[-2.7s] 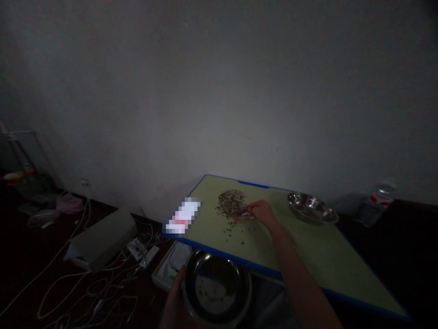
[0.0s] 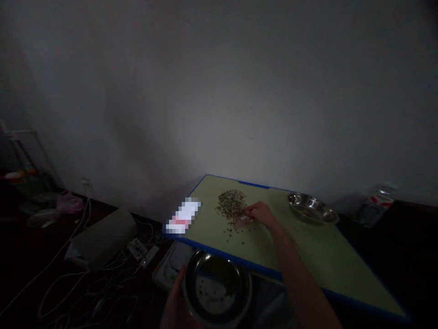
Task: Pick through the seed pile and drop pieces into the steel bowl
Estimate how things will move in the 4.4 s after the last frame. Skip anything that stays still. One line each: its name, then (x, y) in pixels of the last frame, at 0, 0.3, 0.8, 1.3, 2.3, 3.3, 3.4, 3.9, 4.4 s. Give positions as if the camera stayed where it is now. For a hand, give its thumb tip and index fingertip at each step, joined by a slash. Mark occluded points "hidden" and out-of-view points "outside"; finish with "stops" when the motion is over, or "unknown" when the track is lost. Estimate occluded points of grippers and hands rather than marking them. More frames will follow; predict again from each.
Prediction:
round steel bowl: (218, 288) (218, 288) (219, 287) (220, 289) (223, 290) (227, 290) (226, 291) (224, 289) (218, 286)
small clear plastic scraper: (242, 219) (242, 220) (265, 229) (253, 231) (240, 240) (235, 252) (236, 252) (240, 240) (229, 250)
left hand: (198, 272)/(212, 269) (195, 273)/(209, 267) (193, 271)/(210, 269) (193, 270)/(213, 270) (194, 268)/(217, 270) (197, 270)/(222, 270) (197, 270)/(223, 269) (193, 267)/(219, 268) (190, 265)/(213, 265)
right hand: (248, 213)/(245, 217) (249, 214)/(246, 219) (276, 232)/(273, 230) (268, 238)/(261, 234) (260, 249)/(248, 242) (256, 262)/(243, 255) (257, 261)/(244, 254) (257, 250)/(248, 244) (250, 260)/(237, 254)

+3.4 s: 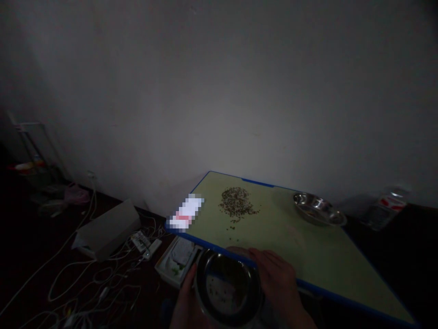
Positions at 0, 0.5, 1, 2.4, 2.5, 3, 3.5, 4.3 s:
round steel bowl: (229, 288) (226, 286) (221, 283) (218, 282) (217, 282) (215, 279) (214, 279) (220, 284)
small clear plastic scraper: (239, 250) (243, 238) (232, 247) (246, 229) (243, 228) (235, 232) (229, 246) (252, 215)
left hand: (200, 266)/(225, 266) (196, 263)/(222, 265) (192, 261)/(216, 262) (191, 263)/(210, 261) (191, 262)/(209, 261) (190, 264)/(205, 262) (189, 263)/(203, 264) (197, 274)/(211, 268)
right hand: (260, 260)/(247, 253) (260, 248)/(251, 242) (253, 259)/(241, 252) (255, 235)/(253, 232) (254, 234)/(251, 231) (250, 235)/(242, 232) (247, 253)/(237, 248) (260, 215)/(255, 214)

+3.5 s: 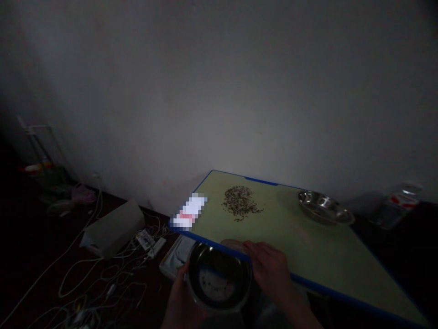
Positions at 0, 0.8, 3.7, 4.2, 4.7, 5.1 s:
round steel bowl: (219, 277) (224, 282) stops
small clear plastic scraper: (233, 244) (256, 213) (256, 205) (255, 203) (248, 207) (246, 208)
left hand: (193, 261)/(208, 262) (201, 272)/(216, 267) (199, 267)/(204, 251) (204, 269)/(208, 258) unknown
right hand: (252, 251)/(241, 246) (264, 214)/(259, 212) (259, 209)/(259, 209) (259, 203)/(258, 201) (255, 205)/(252, 202) (254, 206)/(250, 204)

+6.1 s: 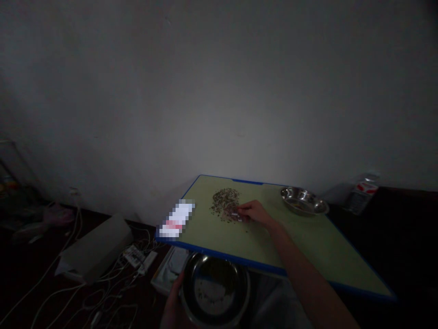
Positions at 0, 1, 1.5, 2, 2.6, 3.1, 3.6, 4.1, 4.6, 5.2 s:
small clear plastic scraper: (232, 215) (232, 214) (230, 216) (233, 213) (230, 212) (227, 213) (221, 217) (209, 217) (210, 227) (235, 217)
right hand: (238, 211)/(235, 212) (239, 211)/(235, 209) (237, 212)/(233, 210) (240, 210)/(236, 209) (236, 209)/(233, 209) (234, 209)/(230, 208) (229, 211)/(225, 209) (216, 211)/(212, 210) (226, 220)/(219, 225) (249, 216)/(242, 217)

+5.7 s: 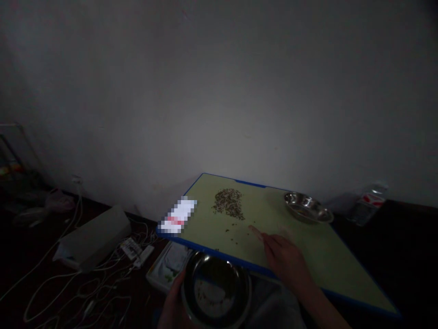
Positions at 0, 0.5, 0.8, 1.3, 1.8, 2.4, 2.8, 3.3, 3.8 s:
small clear plastic scraper: (257, 233) (237, 243) (235, 237) (228, 250) (244, 224) (231, 231) (225, 252) (254, 226) (252, 227)
left hand: (195, 278)/(204, 268) (197, 276)/(206, 268) (192, 273)/(204, 269) (196, 274)/(208, 268) (190, 270)/(203, 269) (183, 267)/(201, 264) (186, 269)/(203, 266) (181, 268)/(203, 267) (185, 268)/(202, 268)
right hand: (267, 243)/(260, 238) (251, 254)/(240, 247) (248, 245)/(239, 240) (246, 257)/(233, 250) (257, 230)/(249, 226) (246, 235)/(236, 231) (244, 259)/(231, 253) (265, 233)/(260, 229) (266, 236)/(258, 230)

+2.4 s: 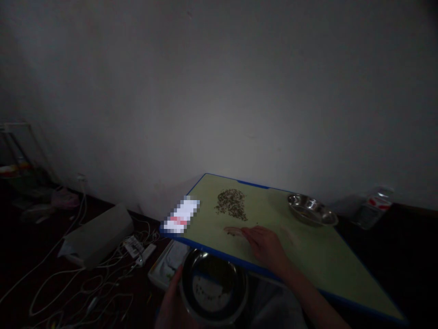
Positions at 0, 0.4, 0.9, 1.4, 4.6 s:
small clear plastic scraper: (234, 231) (227, 252) (257, 227) (255, 228) (247, 207)
right hand: (248, 236)/(239, 232) (247, 260)/(234, 254) (268, 234)/(263, 230) (269, 237)/(261, 231) (252, 210)/(251, 211)

